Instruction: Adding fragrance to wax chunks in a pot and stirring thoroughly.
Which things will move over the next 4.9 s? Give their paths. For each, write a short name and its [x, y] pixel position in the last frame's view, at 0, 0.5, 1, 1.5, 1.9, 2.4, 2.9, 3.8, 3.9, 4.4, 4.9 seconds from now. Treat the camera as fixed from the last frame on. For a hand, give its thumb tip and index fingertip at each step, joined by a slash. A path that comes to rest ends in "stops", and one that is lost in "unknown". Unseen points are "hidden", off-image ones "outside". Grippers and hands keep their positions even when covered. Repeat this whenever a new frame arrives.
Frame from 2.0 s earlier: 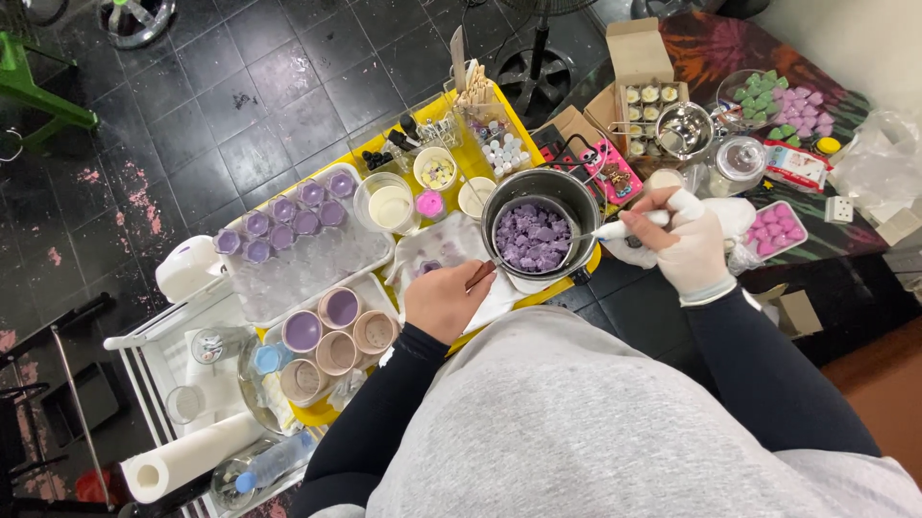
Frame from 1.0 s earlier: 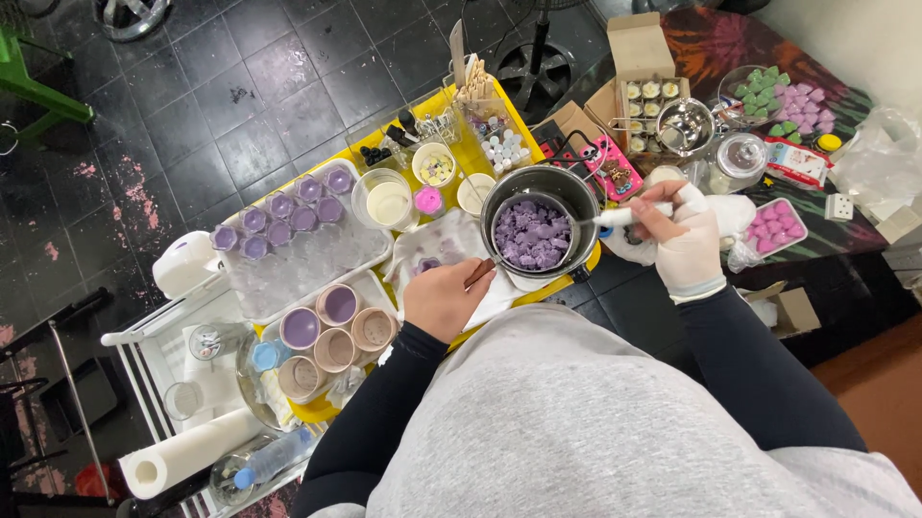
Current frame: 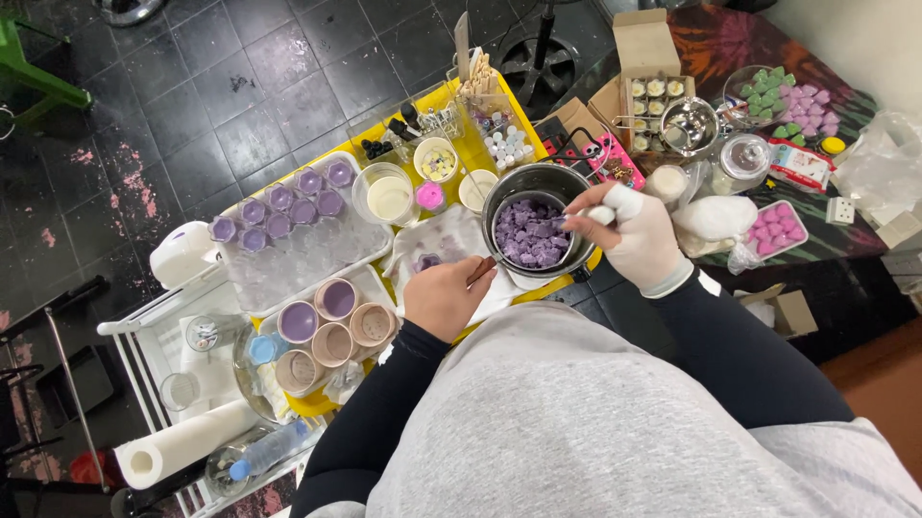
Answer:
white-handled metal spoon: [579, 217] [578, 244] [592, 216] [567, 221] [562, 218] [560, 219] [576, 197] [555, 206] [546, 215] [566, 204] [585, 216]
left hand: [493, 273]/[477, 279] [493, 273]/[479, 278] [493, 273]/[478, 280] [487, 260]/[470, 265] stops
right hand: [568, 225]/[572, 213] [572, 252]/[574, 235] [598, 212]/[607, 193] [584, 215]/[590, 203] [564, 215]/[570, 207] [582, 199]/[588, 190] [588, 191]/[590, 181] [568, 196]/[578, 187] [551, 211]/[559, 203] [575, 200]/[576, 192] [594, 215]/[603, 196]

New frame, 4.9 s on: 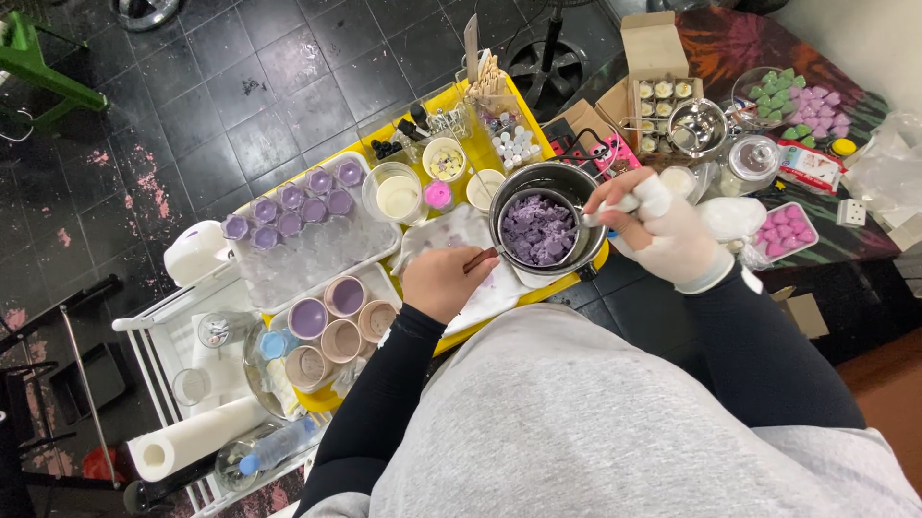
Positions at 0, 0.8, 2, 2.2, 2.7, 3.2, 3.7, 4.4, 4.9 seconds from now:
white-handled metal spoon: [595, 217] [579, 227] [576, 224] [581, 241] [582, 237] [583, 234] [587, 238] [573, 220] [560, 171]
right hand: [604, 216]/[614, 197] [579, 233]/[603, 222] [546, 225]/[560, 225] [549, 247]/[570, 246] [550, 245]/[570, 248] [553, 240]/[579, 243] [562, 250]/[589, 248] [548, 226]/[574, 224] [526, 183]/[555, 183]

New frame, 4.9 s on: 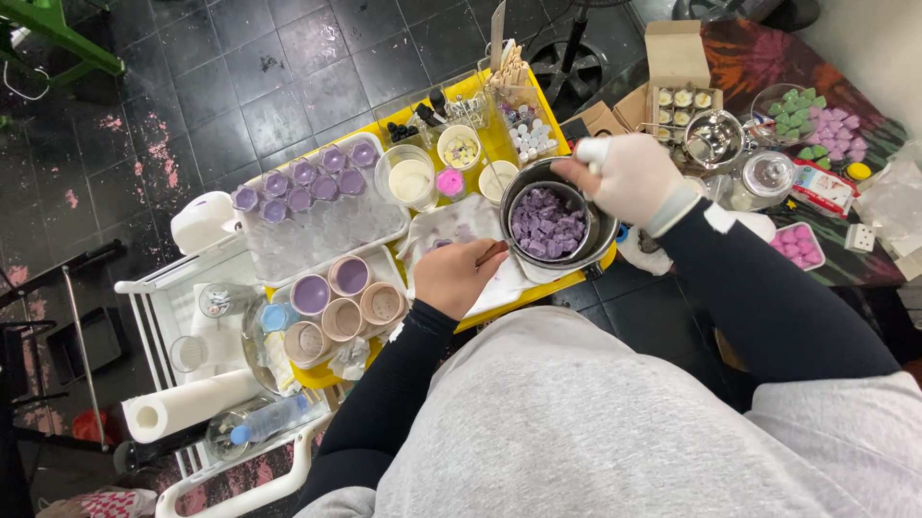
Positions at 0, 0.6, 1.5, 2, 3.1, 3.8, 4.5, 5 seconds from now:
white-handled metal spoon: [588, 167] [612, 204] [610, 240] [592, 221] [594, 175] [595, 229] [612, 200] [601, 224]
left hand: [505, 256]/[497, 255] [506, 256]/[495, 258] [508, 259]/[493, 263] [510, 258]/[496, 262] [509, 259]/[497, 261] [507, 258]/[498, 260] [513, 262]/[485, 221] [443, 297]/[389, 274]
right hand: [552, 177]/[581, 179] [626, 152]/[616, 179] [587, 256]/[612, 248] [565, 237]/[584, 229] [574, 145]/[586, 161] [569, 249]/[586, 231] [605, 193]/[616, 188] [588, 226]/[618, 193]

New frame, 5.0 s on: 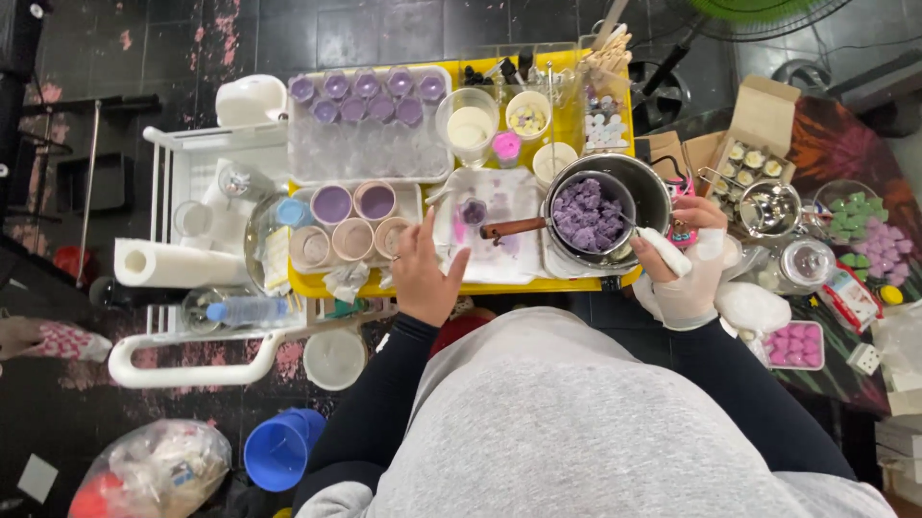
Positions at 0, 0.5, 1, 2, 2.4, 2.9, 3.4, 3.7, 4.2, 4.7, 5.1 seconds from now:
white-handled metal spoon: [648, 240] [654, 226] [649, 232] [643, 239] [654, 236] [635, 241] [626, 254] [652, 248] [629, 244] [625, 255] [624, 233]
small wooden-handled pot of purple wax chunks: [591, 214] [591, 214] [591, 214] [591, 214] [591, 214] [591, 214] [592, 230] stops
empty tan paper cup: [393, 237] [401, 243] [391, 243] [352, 248] stops
left hand: [467, 253]/[427, 211] [401, 269]/[402, 220] [409, 259]/[417, 221] [392, 270]/[346, 228] [399, 268]/[355, 221] [517, 259]/[509, 227] [527, 248]/[528, 233] stops
right hand: [635, 239]/[679, 217] [642, 234]/[683, 218] [641, 227]/[677, 228] [641, 228]/[678, 226] [644, 233]/[667, 243] [619, 245]/[638, 235] [616, 260]/[626, 255] [641, 261]/[654, 254] [626, 257]/[641, 236] [622, 264]/[646, 251] [619, 251]/[628, 238]

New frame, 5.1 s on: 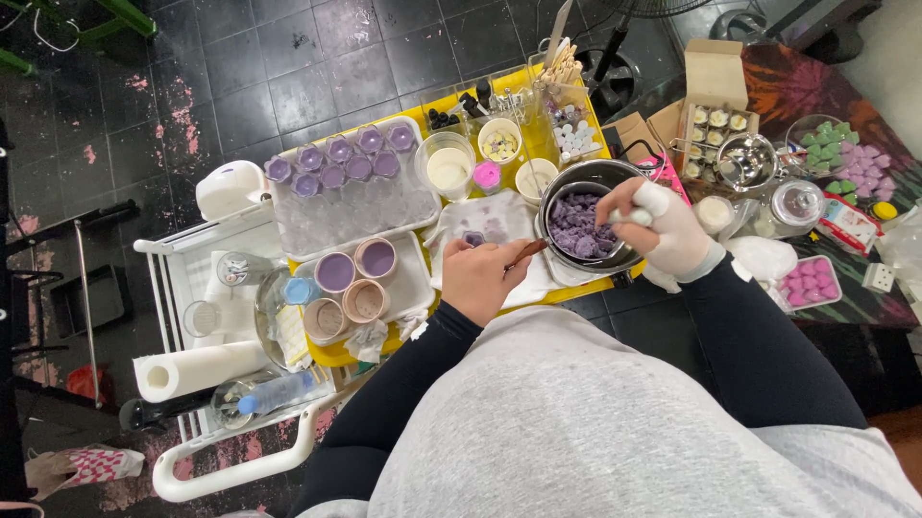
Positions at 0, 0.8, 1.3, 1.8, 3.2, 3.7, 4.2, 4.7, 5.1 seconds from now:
white-handled metal spoon: [617, 217] [595, 234] [638, 194] [640, 208] [624, 214] [622, 213] [619, 218] [613, 217] [603, 212]
right hand: [617, 236]/[622, 222] [584, 241]/[597, 229] [640, 187]/[657, 179] [647, 209]/[668, 183] [620, 217]/[643, 200] [613, 220]/[634, 199] [612, 228]/[622, 211] [597, 230]/[605, 212] [589, 227]/[594, 214]

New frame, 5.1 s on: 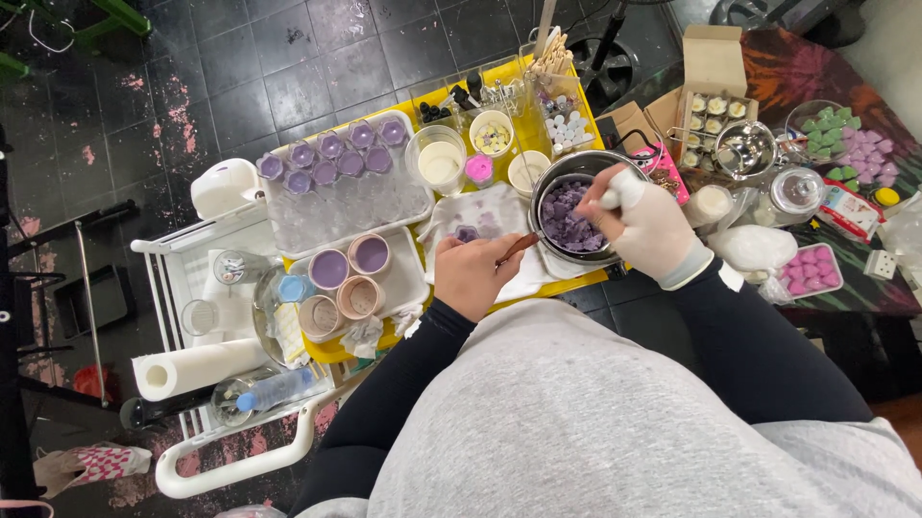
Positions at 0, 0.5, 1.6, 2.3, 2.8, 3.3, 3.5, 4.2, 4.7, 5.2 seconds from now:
white-handled metal spoon: [599, 204] [627, 189] [615, 197] [635, 210] [636, 208] [631, 211] [631, 211] [636, 209] [635, 211] [615, 212]
right hand: [585, 219]/[591, 207] [631, 178]/[651, 168] [596, 204]/[608, 195] [629, 196]/[654, 195] [627, 194]/[648, 194] [621, 195]/[639, 199] [624, 194]/[643, 200] [627, 195]/[644, 200] [626, 195]/[645, 206] [598, 196]/[614, 202]

